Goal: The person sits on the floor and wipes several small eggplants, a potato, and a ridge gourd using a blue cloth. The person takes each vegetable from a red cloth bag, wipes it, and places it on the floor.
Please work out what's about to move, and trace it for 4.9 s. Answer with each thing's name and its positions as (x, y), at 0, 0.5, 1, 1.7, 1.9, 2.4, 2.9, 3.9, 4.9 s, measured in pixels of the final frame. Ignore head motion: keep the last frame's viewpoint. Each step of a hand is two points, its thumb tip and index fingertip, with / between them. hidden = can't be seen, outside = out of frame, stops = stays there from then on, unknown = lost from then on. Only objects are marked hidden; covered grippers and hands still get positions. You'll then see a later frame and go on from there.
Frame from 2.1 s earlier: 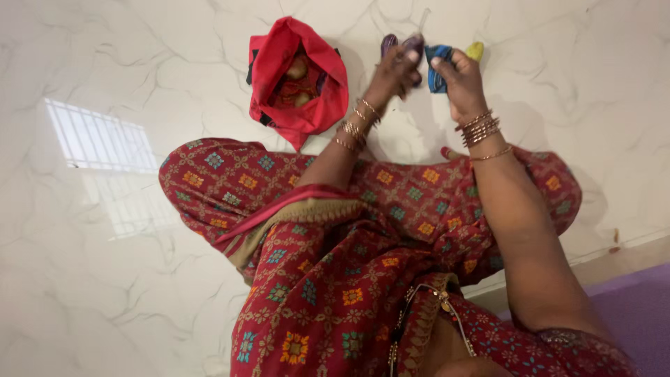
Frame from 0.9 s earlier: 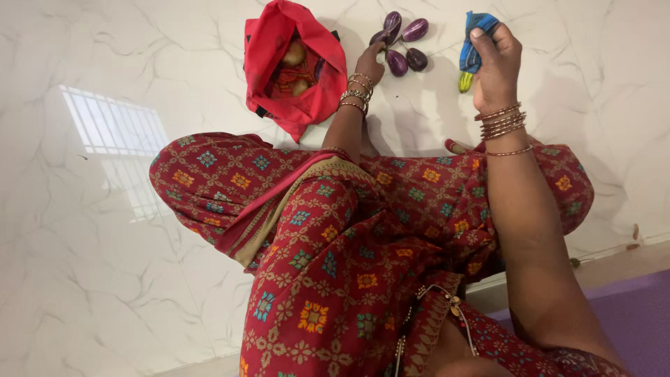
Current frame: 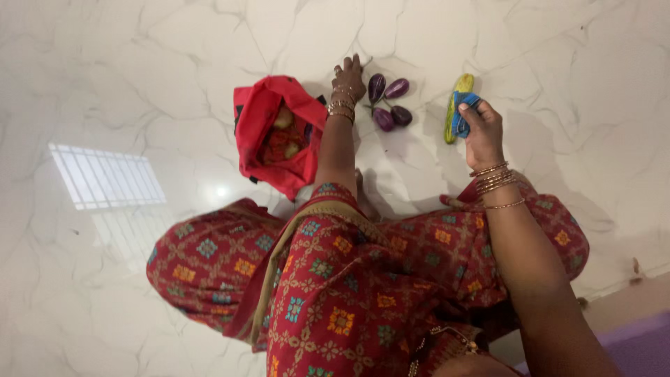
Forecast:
blue cloth: (463, 112) (461, 109) (472, 112) (463, 120) (461, 121) (462, 119) (464, 116) (453, 127) (450, 132)
small dark purple eggplant: (375, 87) (387, 98) (399, 109) stops
striped purple eggplant with long stem: hidden hidden hidden hidden hidden (322, 122) (346, 114) (425, 141) (418, 143)
left hand: (358, 85)/(357, 61) (376, 100)/(376, 79) (356, 94)/(360, 86) (320, 123)/(315, 112) (332, 124)/(321, 111) (333, 128)/(320, 114) (339, 126)/(343, 103) (433, 151)/(427, 129) (405, 124)/(419, 128)
right hand: (462, 106)/(460, 102) (459, 103)/(457, 99) (473, 106)/(471, 99) (462, 114)/(463, 112) (459, 114)/(460, 114) (459, 112)/(459, 112) (462, 110)/(464, 111) (447, 126)/(445, 121) (443, 128)/(442, 122)

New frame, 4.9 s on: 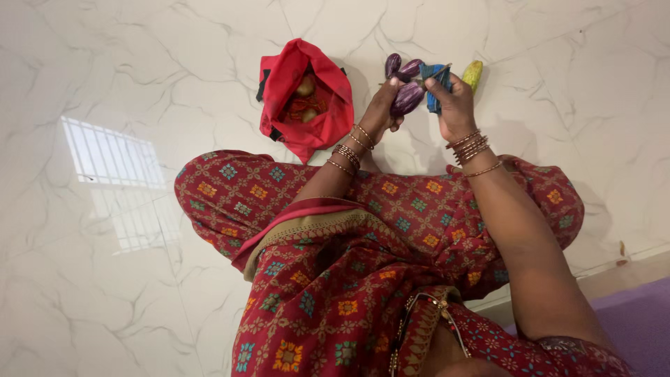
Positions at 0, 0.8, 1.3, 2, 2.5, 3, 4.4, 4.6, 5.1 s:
blue cloth: (435, 85) (443, 78) (434, 78) (413, 73) (384, 99) (417, 72) (421, 74) (430, 79) (433, 79)
striped purple eggplant with long stem: (407, 98) (408, 94) (408, 93) (394, 78) (388, 72) (404, 84) stops
left hand: (396, 78)/(409, 87) (396, 76)/(405, 104) (410, 96)/(411, 84) (387, 73)/(400, 80) (372, 66)/(391, 74) (398, 78)/(409, 73) (391, 73)/(407, 82) (399, 75)/(411, 86) (394, 72)/(406, 80)
right hand: (429, 80)/(429, 76) (437, 73)/(440, 70) (430, 74)/(429, 71) (409, 92)/(408, 69) (397, 110)/(377, 95) (424, 84)/(417, 62) (416, 80)/(421, 73) (423, 77)/(426, 69) (426, 74)/(430, 72)

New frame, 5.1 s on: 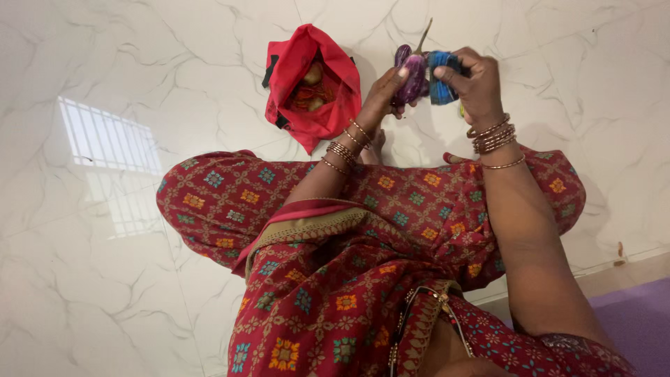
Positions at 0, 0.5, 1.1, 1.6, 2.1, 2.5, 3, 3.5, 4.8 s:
blue cloth: (443, 76) (452, 53) (458, 57) (482, 57) (431, 84) (442, 74) (454, 63) (464, 53) (466, 71)
striped purple eggplant with long stem: (411, 79) (409, 78) (421, 84) (421, 88) (420, 83) (452, 72) (442, 74) stops
left hand: (403, 67)/(415, 76) (397, 67)/(412, 79) (418, 83)/(420, 79) (427, 96)/(417, 78) (403, 82)/(414, 97) (377, 52)/(384, 57) (361, 45)/(371, 46) (406, 96)/(404, 88) (320, 86)/(316, 60)
right hand: (436, 71)/(440, 69) (449, 53)/(457, 16) (457, 58)/(464, 33) (472, 57)/(484, 35) (405, 94)/(419, 70) (446, 88)/(454, 64) (441, 81)/(445, 62) (462, 61)/(462, 42) (459, 81)/(468, 54)

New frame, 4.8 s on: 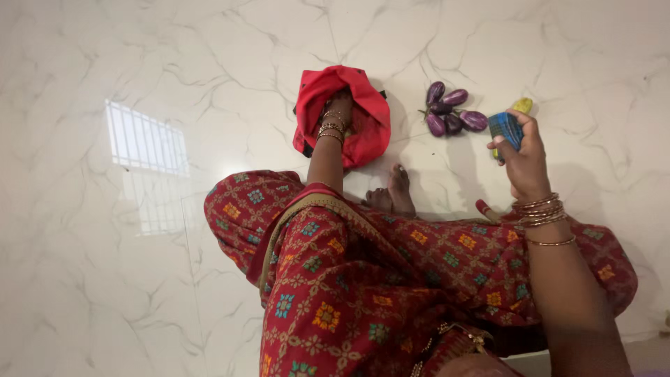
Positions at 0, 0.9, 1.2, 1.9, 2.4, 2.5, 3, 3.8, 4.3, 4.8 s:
blue cloth: (505, 130) (508, 123) (508, 124) (439, 140) (433, 144) (433, 142) (461, 125) (473, 124) (461, 127) (482, 128)
yellow-brown potato: hidden (380, 50) (419, 104) (436, 149) (443, 144) (444, 143) (451, 138) (461, 144) (454, 137) (466, 135)
left hand: (351, 123)/(348, 97) (376, 59)/(377, 40) (410, 105)/(420, 84) (425, 130)/(444, 136) (422, 131)/(439, 135) (421, 133)/(440, 133) (438, 129)/(454, 130) (459, 142)/(462, 130) (462, 151)/(457, 122) (475, 152)/(463, 118)
right hand: (496, 140)/(507, 114) (504, 123)/(509, 111) (501, 120)/(508, 114) (446, 141)/(441, 132) (439, 153)/(437, 135) (438, 151)/(435, 132) (461, 132)/(465, 115) (485, 128)/(474, 126) (464, 136)/(463, 116) (488, 122)/(482, 114)

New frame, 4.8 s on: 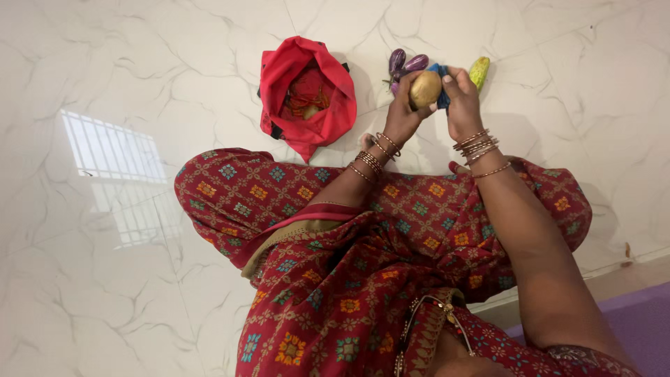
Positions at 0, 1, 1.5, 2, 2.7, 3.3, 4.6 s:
blue cloth: (441, 82) (437, 81) (443, 85) (446, 79) (413, 92) (441, 82) (434, 88)
yellow-brown potato: (425, 90) (420, 91) (419, 86) (420, 85) (407, 83) (419, 92) (410, 89)
left hand: (436, 107)/(422, 73) (433, 105)/(417, 76) (436, 98)/(418, 76) (435, 100)/(415, 73) (393, 74)/(407, 76) (410, 82)/(420, 86) (392, 73)/(416, 101)
right hand: (446, 75)/(440, 68) (440, 84)/(435, 71) (454, 84)/(442, 79) (442, 86)/(447, 65) (412, 106)/(403, 102) (438, 82)/(441, 69) (429, 93)/(432, 79)

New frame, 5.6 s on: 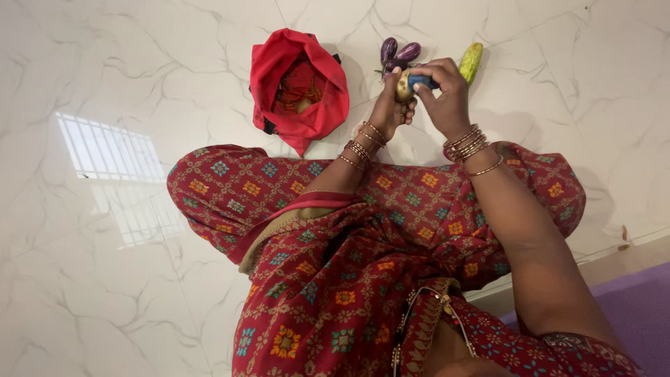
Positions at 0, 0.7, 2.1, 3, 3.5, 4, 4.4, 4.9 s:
blue cloth: (422, 82) (431, 77) (427, 84) (437, 75) (436, 77) (430, 79) (413, 85) (435, 87)
yellow-brown potato: (406, 84) (410, 83) (409, 67) (412, 70) (412, 77) (411, 83) (408, 92) (416, 91)
left hand: (395, 68)/(412, 95) (397, 68)/(417, 87) (402, 71)/(397, 53) (413, 81)/(409, 48) (416, 91)/(411, 48) (413, 95)/(412, 55) (410, 94)/(410, 57) (422, 105)/(415, 60)
right hand: (415, 87)/(415, 71) (428, 73)/(426, 62) (431, 71)/(427, 66) (435, 69)/(434, 59) (431, 75)/(431, 65) (424, 81)/(422, 68) (415, 88)/(415, 76) (430, 81)/(429, 73)

